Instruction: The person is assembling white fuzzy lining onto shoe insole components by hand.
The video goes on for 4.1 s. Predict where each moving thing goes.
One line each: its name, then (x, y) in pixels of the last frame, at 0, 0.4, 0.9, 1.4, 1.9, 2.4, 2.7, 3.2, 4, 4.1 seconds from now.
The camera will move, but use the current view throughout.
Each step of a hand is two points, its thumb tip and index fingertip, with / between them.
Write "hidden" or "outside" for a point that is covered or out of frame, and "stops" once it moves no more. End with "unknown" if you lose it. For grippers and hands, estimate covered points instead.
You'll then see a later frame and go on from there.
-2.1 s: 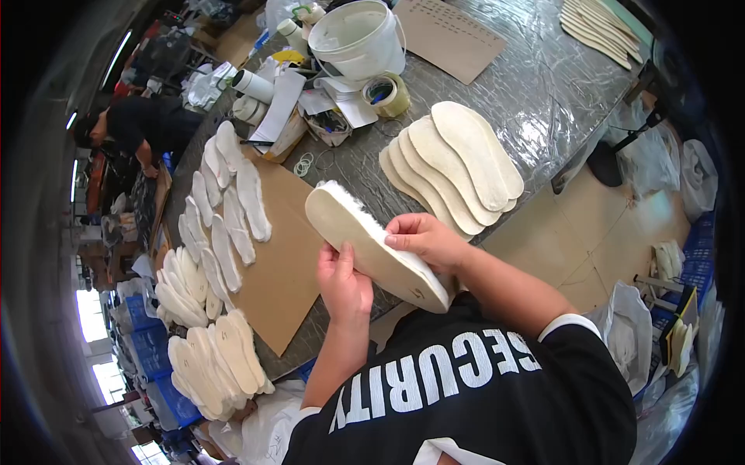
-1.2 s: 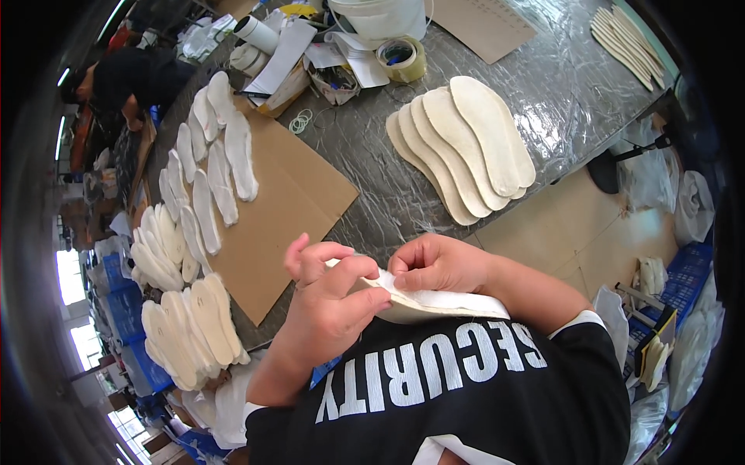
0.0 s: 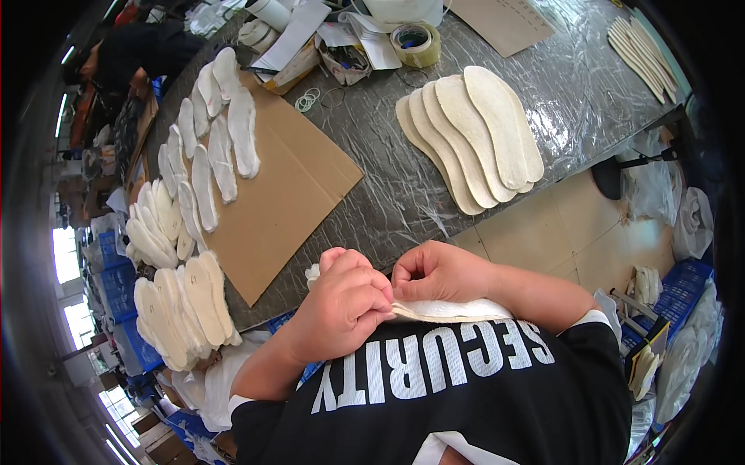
cream insole with fuzzy lining attached: (417, 309) (414, 304) (411, 294) (401, 295) (383, 258) (378, 257) (380, 248) (382, 232) (210, 301) (210, 297)
left hand: (386, 313)/(381, 311) (385, 315)/(380, 309) (384, 315)/(374, 301) (399, 291)/(388, 280) (364, 281)/(355, 268) (359, 281)/(349, 268) (363, 280)/(358, 267) (398, 261)/(369, 221) (214, 317)/(206, 309) (209, 315)/(198, 309)
right hand: (391, 297)/(406, 301) (394, 280)/(399, 293) (432, 287)/(427, 272) (425, 293)/(432, 276) (416, 243)/(423, 232) (414, 239)/(418, 227) (407, 237)/(408, 228) (386, 260)/(371, 212) (416, 205)/(418, 176) (417, 204)/(419, 176)

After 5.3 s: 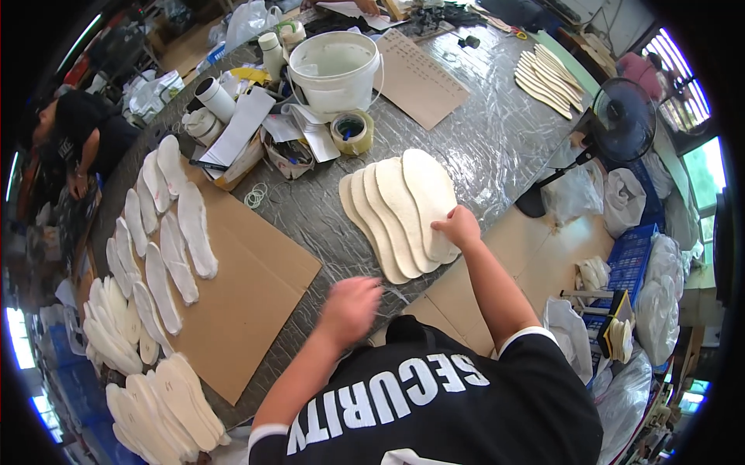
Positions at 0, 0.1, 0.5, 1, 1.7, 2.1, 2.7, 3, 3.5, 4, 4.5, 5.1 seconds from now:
cream felt insole marked 6T: (428, 201) (427, 202) (434, 206) (424, 182) (500, 81) (368, 182) (202, 357) (207, 376) (224, 345) (217, 335) (259, 324) (285, 322)
white fuzzy lining: (196, 229) (196, 229) (196, 229) (196, 229) (196, 229) (196, 229) (196, 229) (207, 232) (270, 312) (260, 322) (283, 300) (313, 305)
left hand: (368, 306)/(370, 290) (411, 286)/(415, 266) (415, 277)/(415, 259) (423, 258)/(423, 248) (425, 257)/(422, 255) (321, 215)/(372, 199) (207, 366)/(230, 337) (239, 384)/(229, 374) (252, 370)/(228, 358) (247, 365)/(218, 354) (288, 366)/(252, 343) (302, 369)/(270, 338)
right hand: (429, 229)/(450, 219) (430, 230)/(447, 224) (431, 245)/(436, 249) (441, 218)/(441, 220) (507, 94)/(496, 98) (390, 245)/(379, 226) (248, 286)/(245, 278) (236, 277)/(236, 273) (283, 393)/(281, 389) (290, 304)/(286, 290) (313, 289)/(314, 288) (347, 320)/(344, 312)

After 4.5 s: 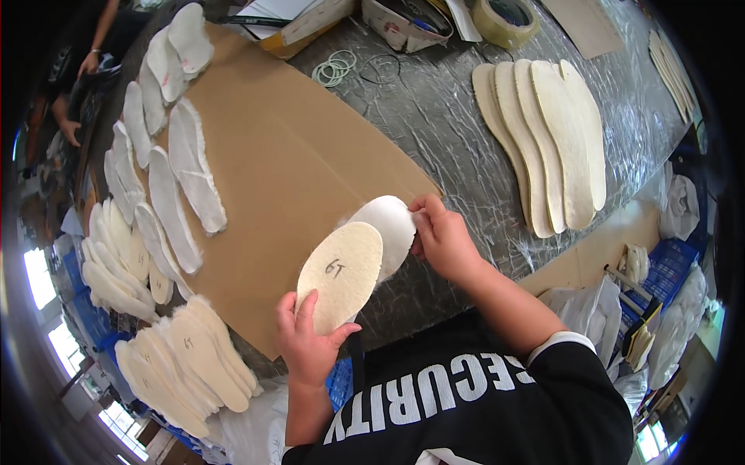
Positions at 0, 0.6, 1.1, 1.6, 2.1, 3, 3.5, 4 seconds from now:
cream felt insole marked 6T: (335, 285) (367, 286) (392, 293) (405, 284) (411, 280) (409, 283) (418, 285) (417, 283)
white fuzzy lining: (375, 242) (432, 260) (459, 243) (448, 237) (442, 239) (412, 246) (392, 247) (393, 245)
left hand: (360, 329)/(312, 296) (379, 335)/(342, 292) (392, 340)/(369, 297) (402, 330)/(383, 289) (402, 329)/(382, 287) (407, 327)/(388, 287) (417, 326)/(404, 286) (414, 323)/(402, 279)
right hand: (411, 223)/(411, 220) (449, 274)/(450, 263) (464, 272)/(473, 264) (473, 263)/(458, 248) (470, 270)/(458, 243) (465, 279)/(463, 246) (475, 283)/(478, 245) (476, 283)/(479, 245)

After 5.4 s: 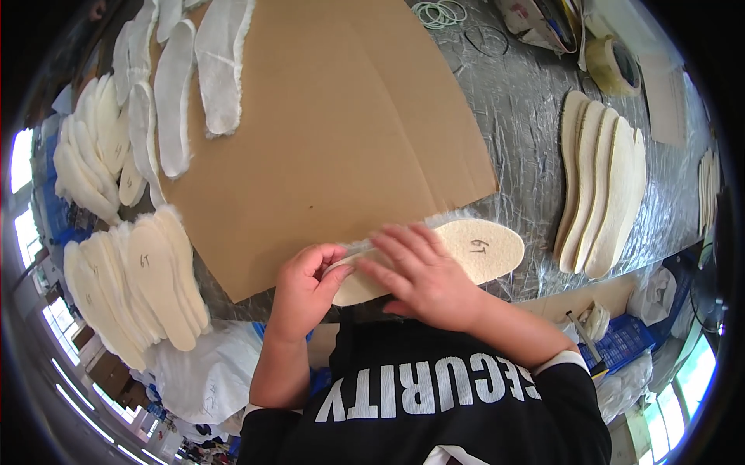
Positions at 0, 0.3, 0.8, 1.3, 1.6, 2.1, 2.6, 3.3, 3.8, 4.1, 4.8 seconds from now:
cream felt insole marked 6T: (431, 258) (425, 266) (420, 272) (421, 270) (422, 270) (428, 268) (427, 273) (409, 285) (407, 293) (416, 290) (423, 282)
white fuzzy lining: (413, 236) (383, 245) (375, 255) (368, 262) (369, 262) (370, 264) (376, 263) (385, 280) (386, 288) (394, 281) (415, 263)
left hand: (344, 267)/(344, 259) (302, 268)/(312, 263) (350, 270)/(357, 271) (346, 273)/(357, 272) (350, 276)/(361, 274) (350, 278)/(364, 279) (350, 299)/(358, 286) (361, 306)/(349, 287) (368, 302)/(361, 291) (366, 294)/(360, 289) (373, 293)/(364, 287)
right hand: (393, 305)/(364, 253) (391, 304)/(363, 255) (401, 298)/(374, 258) (405, 293)/(380, 254) (408, 298)/(381, 254) (410, 302)/(384, 254) (405, 295)/(380, 256) (407, 287)/(405, 270) (407, 299)/(407, 287) (406, 298)/(407, 275) (437, 289)/(440, 241)

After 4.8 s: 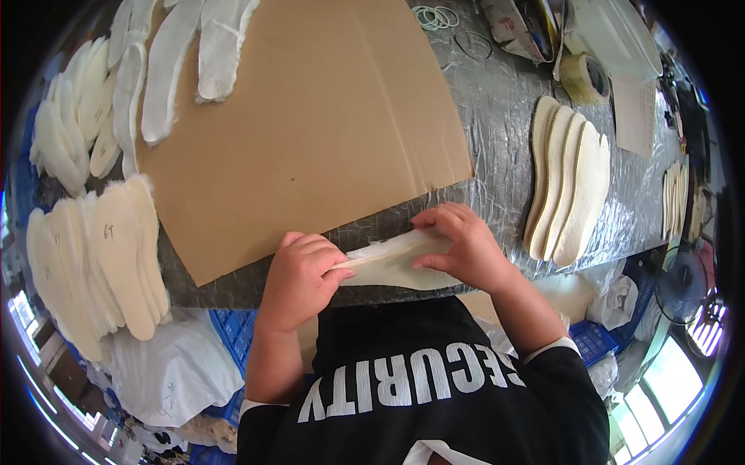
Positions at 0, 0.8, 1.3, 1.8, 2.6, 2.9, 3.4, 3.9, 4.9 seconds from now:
cream felt insole marked 6T: (402, 263) (390, 262) (402, 256) (404, 257) (403, 265) (396, 263) (397, 271) (417, 229) (98, 258)
white fuzzy lining: (393, 244) (382, 287) (400, 266) (407, 267) (397, 273) (391, 271) (395, 280) (414, 225) (106, 260)
left hand: (350, 274)/(341, 267) (324, 252)/(338, 244) (387, 302)/(383, 257) (394, 266)/(401, 256) (362, 267)/(365, 246) (355, 263)/(355, 247) (345, 277)/(339, 255) (406, 269)/(410, 206) (123, 302)/(113, 288)
right hand: (415, 271)/(419, 222) (423, 285)/(389, 246) (452, 275)/(413, 248) (442, 283)/(416, 262) (444, 279)/(436, 270) (449, 277)/(438, 269) (466, 274)/(446, 263) (405, 281)/(411, 206) (501, 212)/(508, 192)

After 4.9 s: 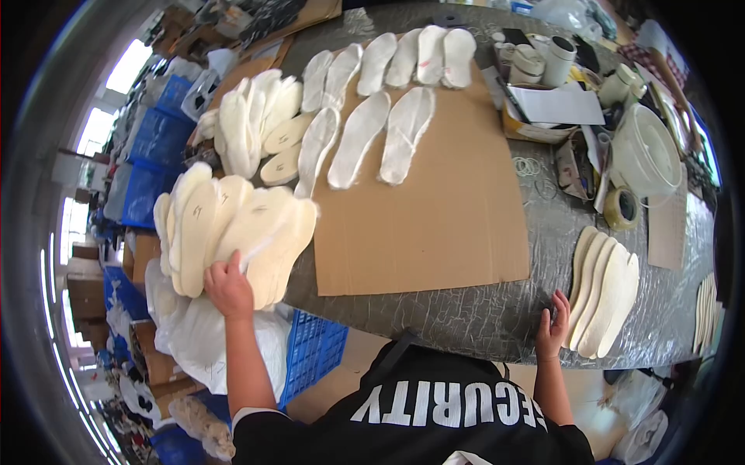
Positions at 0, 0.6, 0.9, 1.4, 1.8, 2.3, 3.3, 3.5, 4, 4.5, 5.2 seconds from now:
white fuzzy lining with seam: (406, 134) (402, 131) (443, 201) (472, 297) (472, 297) (472, 297) (472, 297) (472, 298) (484, 302) stops
second cream felt insole marked 6T: (608, 300) (608, 300) (608, 300) (608, 300) (600, 299) (688, 311) (495, 307) (502, 287) (492, 298) (488, 298) (485, 296)
left hand: (251, 273)/(250, 259) (385, 177)/(385, 180) (413, 261)/(410, 260) (377, 277)/(378, 275) (525, 345)/(543, 338) (546, 332)/(556, 328) (449, 354)/(470, 279) (462, 336)/(455, 274) (446, 324)/(456, 289) stops
right hand: (545, 312)/(553, 297) (517, 305)/(519, 299) (510, 311)/(513, 304) (560, 328)/(568, 326) (583, 333)/(581, 344) (679, 334)/(679, 331) (441, 369)/(440, 345) (496, 330)/(509, 315) (508, 325)/(515, 308) stops

